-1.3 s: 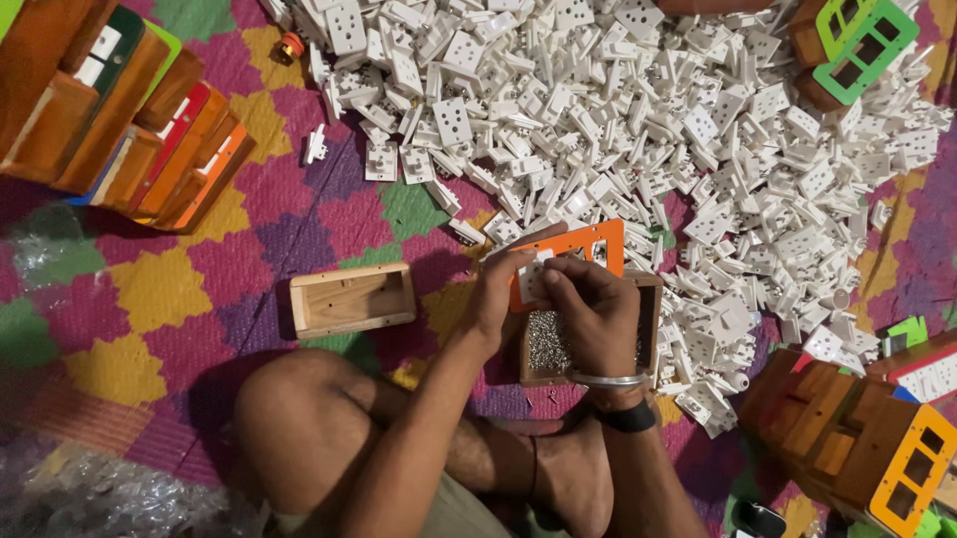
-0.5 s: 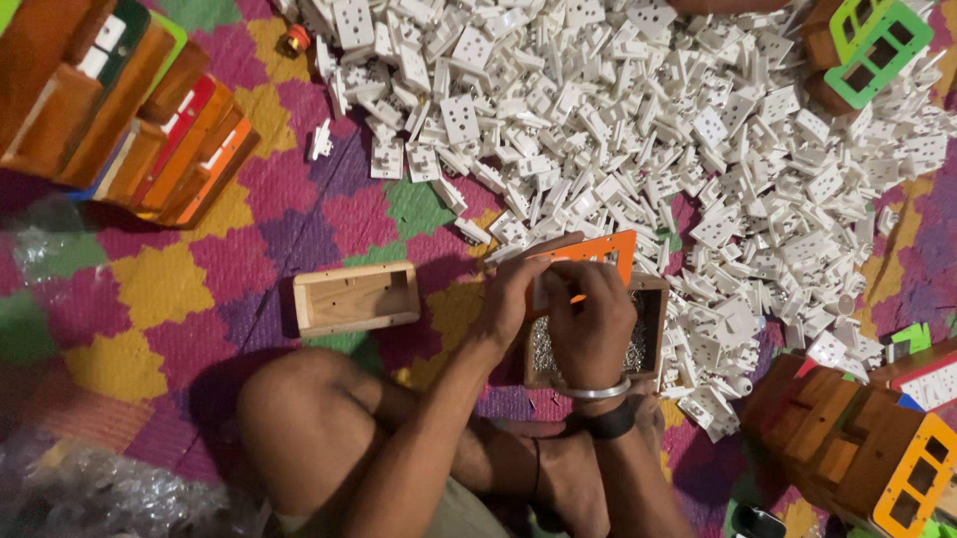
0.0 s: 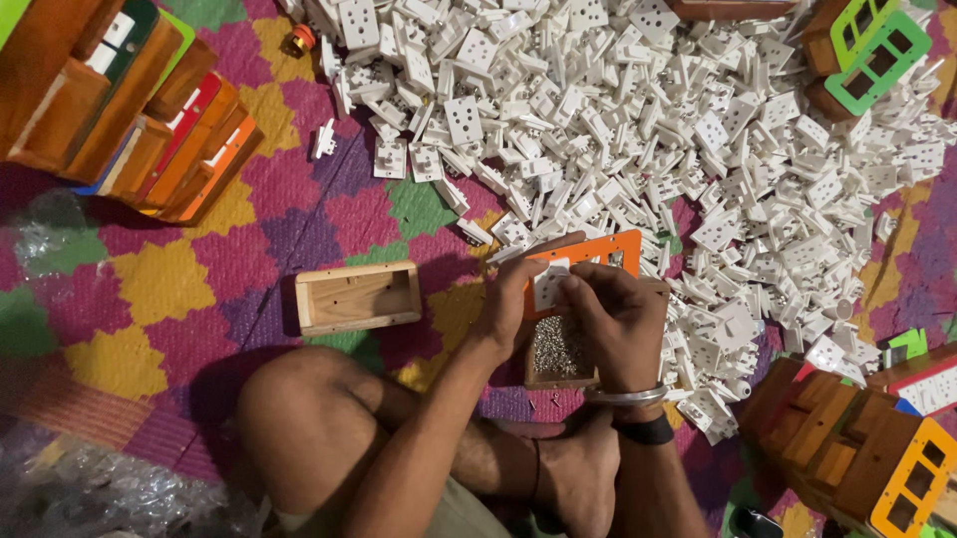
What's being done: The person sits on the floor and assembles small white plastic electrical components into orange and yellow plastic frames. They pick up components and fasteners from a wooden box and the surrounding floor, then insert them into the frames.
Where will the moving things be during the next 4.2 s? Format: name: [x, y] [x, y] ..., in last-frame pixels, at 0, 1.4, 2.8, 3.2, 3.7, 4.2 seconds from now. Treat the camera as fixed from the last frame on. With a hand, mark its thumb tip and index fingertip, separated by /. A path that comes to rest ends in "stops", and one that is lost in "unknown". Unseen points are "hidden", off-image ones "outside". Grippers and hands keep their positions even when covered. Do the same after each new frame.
orange plastic faceplate frame: [583, 271] [576, 269] [559, 213] [572, 221] [566, 223] [545, 215]
white five-pin socket: [550, 284] [543, 279] [537, 240] [549, 247] [541, 249] [524, 240]
left hand: [538, 261]/[571, 246] [519, 256]/[544, 227] [526, 253]/[526, 231] [540, 262]/[539, 237] [531, 265]/[531, 243] [518, 254]/[521, 235]
right hand: [575, 282]/[573, 275] [616, 267]/[628, 246] [569, 296]/[565, 300] [570, 265]/[563, 269] [556, 266]/[565, 271] [532, 299]/[538, 278]

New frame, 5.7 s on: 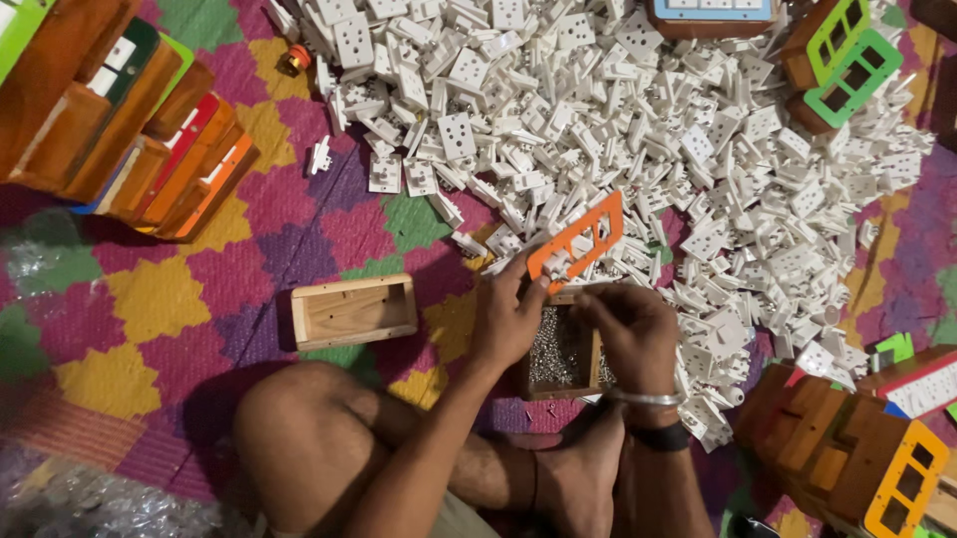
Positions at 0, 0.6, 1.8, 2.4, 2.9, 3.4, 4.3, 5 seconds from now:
orange plastic faceplate frame: [576, 244] [601, 257] [590, 241] [568, 239] [598, 255] [594, 258] [604, 263] [601, 263]
white five-pin socket: [556, 265] [574, 285] hidden [549, 263] [569, 282] [567, 283] hidden [562, 282]
left hand: [545, 281]/[543, 244] [564, 295]/[567, 260] [537, 289]/[555, 249] [536, 278]/[541, 247] [555, 293]/[558, 258] [557, 294]/[563, 256] [560, 303]/[572, 266] [545, 330]/[550, 247]
right hand: [584, 301]/[586, 292] [588, 281]/[588, 271] [563, 319]/[564, 312] [559, 338]/[559, 331] [586, 278]/[581, 270] [579, 280]/[586, 276] [593, 277]/[598, 279] [610, 287]/[599, 293]

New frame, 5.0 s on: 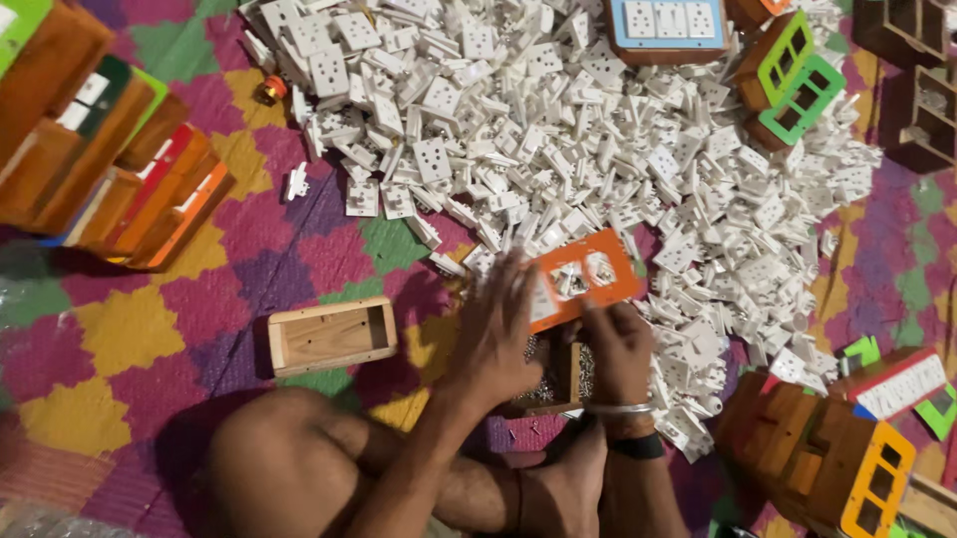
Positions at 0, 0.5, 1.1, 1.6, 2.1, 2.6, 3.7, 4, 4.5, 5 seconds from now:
orange plastic faceplate frame: [576, 279] [505, 270] [493, 266] [461, 279] [515, 291] [505, 278] [534, 304] stops
white five-pin socket: [538, 299] [482, 296] [471, 297] [447, 304] [461, 302] [480, 299] hidden hidden hidden [520, 318]
white five-pin socket: hidden hidden hidden hidden [529, 290] [501, 279] [532, 303] [535, 303] stops
left hand: [525, 347]/[525, 266] [509, 305]/[463, 245] [492, 306]/[449, 248] [444, 321]/[417, 261] [471, 318]/[482, 253] [508, 308]/[477, 243] [509, 330]/[509, 266] [512, 337]/[510, 271] [510, 327]/[515, 272] [524, 318]/[512, 267]
right hand: [586, 302]/[576, 308] [596, 216]/[610, 199] [530, 153]/[536, 106] [407, 149]/[428, 133] [536, 285]/[518, 266] [603, 353]/[606, 344] [563, 330]/[560, 331] [564, 326]/[560, 332] [548, 329]/[548, 322] [555, 321]/[599, 321]

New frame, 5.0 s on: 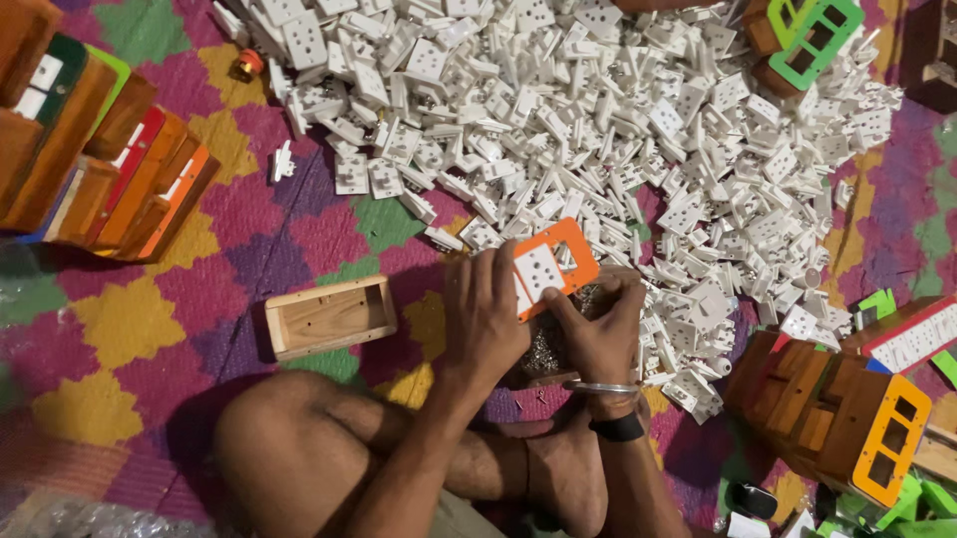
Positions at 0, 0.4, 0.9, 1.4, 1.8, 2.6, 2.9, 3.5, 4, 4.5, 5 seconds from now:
orange plastic faceplate frame: [540, 271] [516, 257] [543, 278] [559, 291] [565, 298] [550, 278] [566, 285] [492, 250] [510, 255] [525, 263] [521, 265]
white five-pin socket: [519, 290] [495, 279] hidden hidden hidden [527, 302] [534, 299] [481, 285] [496, 290] [509, 299] [507, 301]
white five-pin socket: [538, 271] [514, 257] [542, 277] [557, 303] [565, 299] [549, 278] [565, 284] [495, 244] [512, 252] [526, 262] [524, 262]
left hand: [524, 290]/[508, 238] [519, 290]/[482, 230] [524, 303]/[513, 242] [518, 316]/[542, 263] [521, 314]/[540, 260] [538, 319]/[524, 241] [559, 336]/[576, 291] [456, 249]/[492, 232] [464, 250]/[504, 237] [484, 262]/[520, 251] [478, 261]/[509, 250]
right hand: [556, 291]/[601, 288] [589, 316]/[589, 303] [597, 295]/[598, 289] [567, 289]/[572, 284] [584, 279]/[608, 271] [625, 260]/[637, 241] [621, 256]/[607, 257] [503, 333]/[505, 309] [545, 289]/[541, 291] [559, 268]/[548, 275] [549, 272]/[546, 271]

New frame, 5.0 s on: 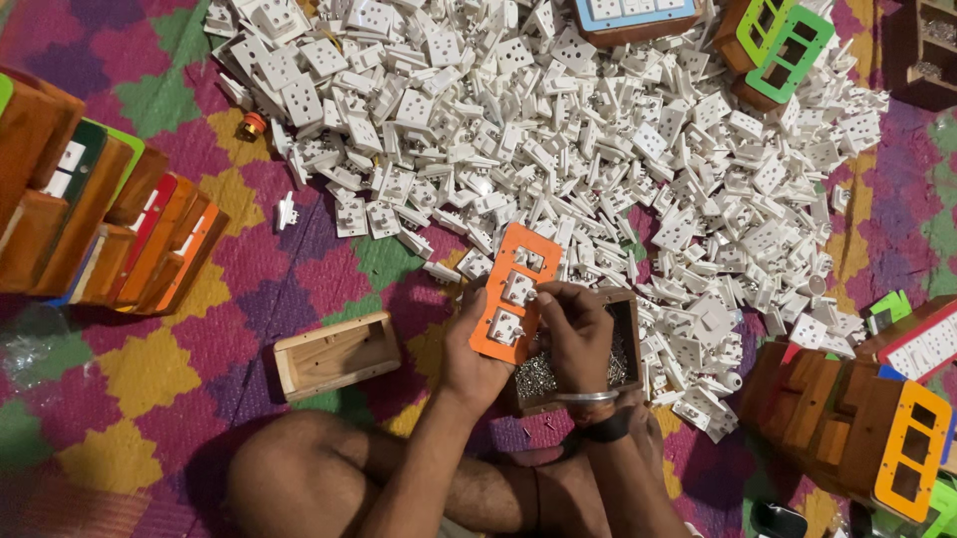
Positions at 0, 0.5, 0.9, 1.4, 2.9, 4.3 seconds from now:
orange plastic faceplate frame: [516, 293] [515, 297] [513, 296] [519, 300] [470, 277] [540, 301]
white five-pin socket: [505, 329] [503, 331] [501, 330] [507, 334] [466, 311] [521, 342]
white five-pin socket: [519, 290] [516, 293] [514, 291] [522, 296] [473, 272] [537, 313]
left hand: [474, 292]/[504, 279] [467, 294]/[510, 284] [467, 294]/[509, 283] [474, 296]/[512, 288] [443, 277]/[476, 261] [526, 314]/[531, 302]
right hand: [545, 298]/[542, 297] [537, 305]/[546, 295] [532, 312]/[541, 295] [540, 312]/[553, 302] [538, 333]/[539, 336] [556, 310]/[553, 301]

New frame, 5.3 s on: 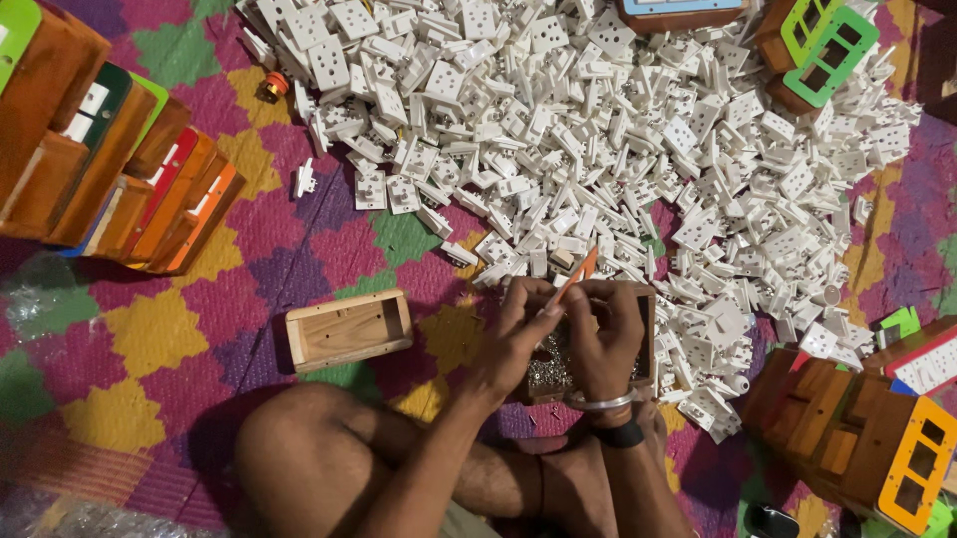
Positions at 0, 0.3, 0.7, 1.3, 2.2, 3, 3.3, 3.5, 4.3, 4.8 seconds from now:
orange plastic faceplate frame: [568, 285] [575, 291] [576, 289] [498, 283] [523, 280] [526, 284] [493, 274] [499, 278] [529, 288] [530, 290]
white five-pin socket: hidden hidden hidden [495, 285] [521, 283] [525, 287] [489, 277] [495, 279] [527, 289] [529, 293]
white rocker switch: hidden hidden hidden hidden [561, 267] [550, 268] [513, 253] [516, 258] [551, 272] [551, 275]
left hand: [553, 306]/[554, 296] [559, 312]/[560, 301] [560, 315]/[561, 302] [514, 322]/[476, 245] [494, 306]/[496, 239] [512, 305]/[495, 241] [506, 294]/[471, 236] [500, 301]/[472, 241] [520, 313]/[505, 248] [515, 320]/[509, 253]
right hand: [575, 291]/[582, 289] [584, 291]/[597, 288] [583, 299]/[606, 294] [594, 206]/[586, 213] [584, 287]/[580, 292] [575, 291]/[593, 279] [592, 325]/[603, 323] [600, 320]/[604, 322] [581, 299]/[583, 301] [575, 301]/[569, 296]

